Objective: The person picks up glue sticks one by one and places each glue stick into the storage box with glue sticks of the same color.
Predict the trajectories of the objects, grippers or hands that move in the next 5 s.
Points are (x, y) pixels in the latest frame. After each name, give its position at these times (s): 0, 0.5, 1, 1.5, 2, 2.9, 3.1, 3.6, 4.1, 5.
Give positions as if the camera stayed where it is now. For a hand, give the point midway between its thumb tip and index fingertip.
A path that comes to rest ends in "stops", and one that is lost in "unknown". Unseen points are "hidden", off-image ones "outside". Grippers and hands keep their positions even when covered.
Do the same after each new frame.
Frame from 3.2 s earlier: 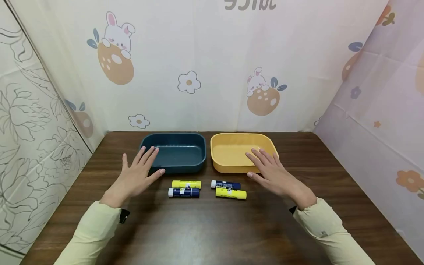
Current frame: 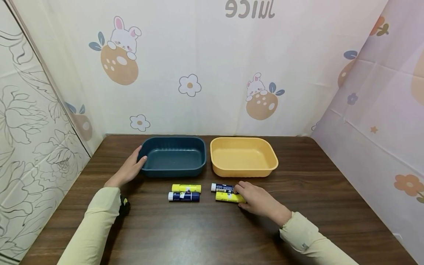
yellow glue stick: (231, 197) (231, 198) (231, 198) (231, 198) (231, 197) (231, 192) (231, 189) (231, 180) (233, 174) (237, 160)
right hand: (243, 201) (245, 200) (243, 201) (244, 202) (243, 200) (244, 195) (244, 192) (245, 183) (246, 176) (250, 164)

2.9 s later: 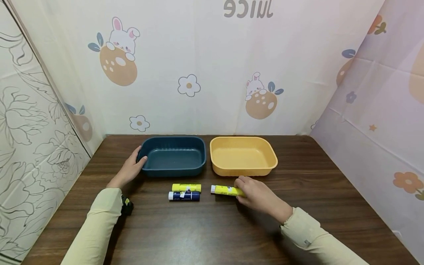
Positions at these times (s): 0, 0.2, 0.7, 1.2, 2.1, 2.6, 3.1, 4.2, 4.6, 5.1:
yellow glue stick: (231, 191) (231, 188) (231, 179) (233, 173) (237, 159) (237, 154) (238, 149) (244, 147) (244, 148) (245, 151)
right hand: (244, 194) (244, 191) (245, 182) (246, 175) (249, 163) (250, 158) (251, 153) (255, 151) (255, 152) (257, 154)

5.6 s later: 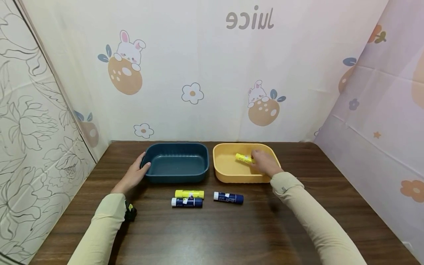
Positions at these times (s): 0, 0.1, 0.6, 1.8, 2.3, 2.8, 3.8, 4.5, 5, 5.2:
right hand: (259, 163) (259, 163) (260, 164) (259, 161) (256, 164) (251, 171) (245, 187) (242, 195) (241, 199) (241, 200)

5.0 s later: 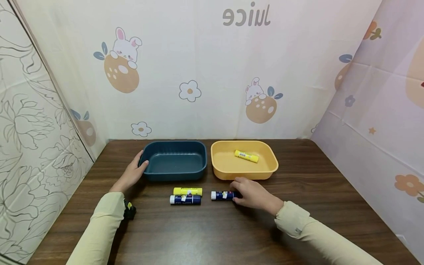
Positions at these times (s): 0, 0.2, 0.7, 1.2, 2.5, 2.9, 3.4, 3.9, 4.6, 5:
dark blue glue stick with white end: (226, 195) (226, 196) (226, 197) (226, 196) (215, 172) (211, 167) (208, 162) (201, 157) (193, 155) (191, 153)
right hand: (239, 196) (239, 197) (239, 199) (239, 198) (228, 175) (224, 170) (221, 165) (213, 160) (206, 157) (203, 156)

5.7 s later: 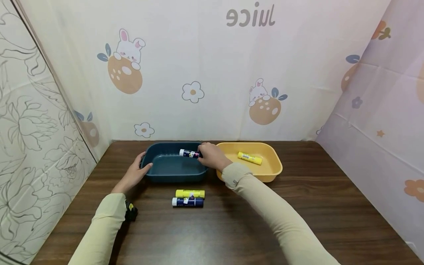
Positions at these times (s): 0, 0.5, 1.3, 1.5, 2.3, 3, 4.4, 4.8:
right hand: (204, 156) (203, 157) (201, 160) (201, 162) (201, 163) (204, 161) (198, 198) (198, 202)

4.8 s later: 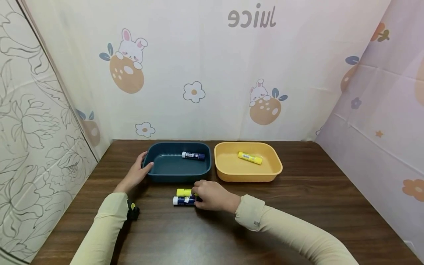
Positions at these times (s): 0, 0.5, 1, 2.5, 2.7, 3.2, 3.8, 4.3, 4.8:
dark blue glue stick with white end: (188, 201) (188, 201) (187, 203) (191, 190) (192, 188) (193, 184) (195, 175) (194, 170) (192, 165)
right hand: (199, 201) (199, 202) (198, 205) (203, 193) (204, 191) (205, 186) (205, 178) (205, 173) (203, 167)

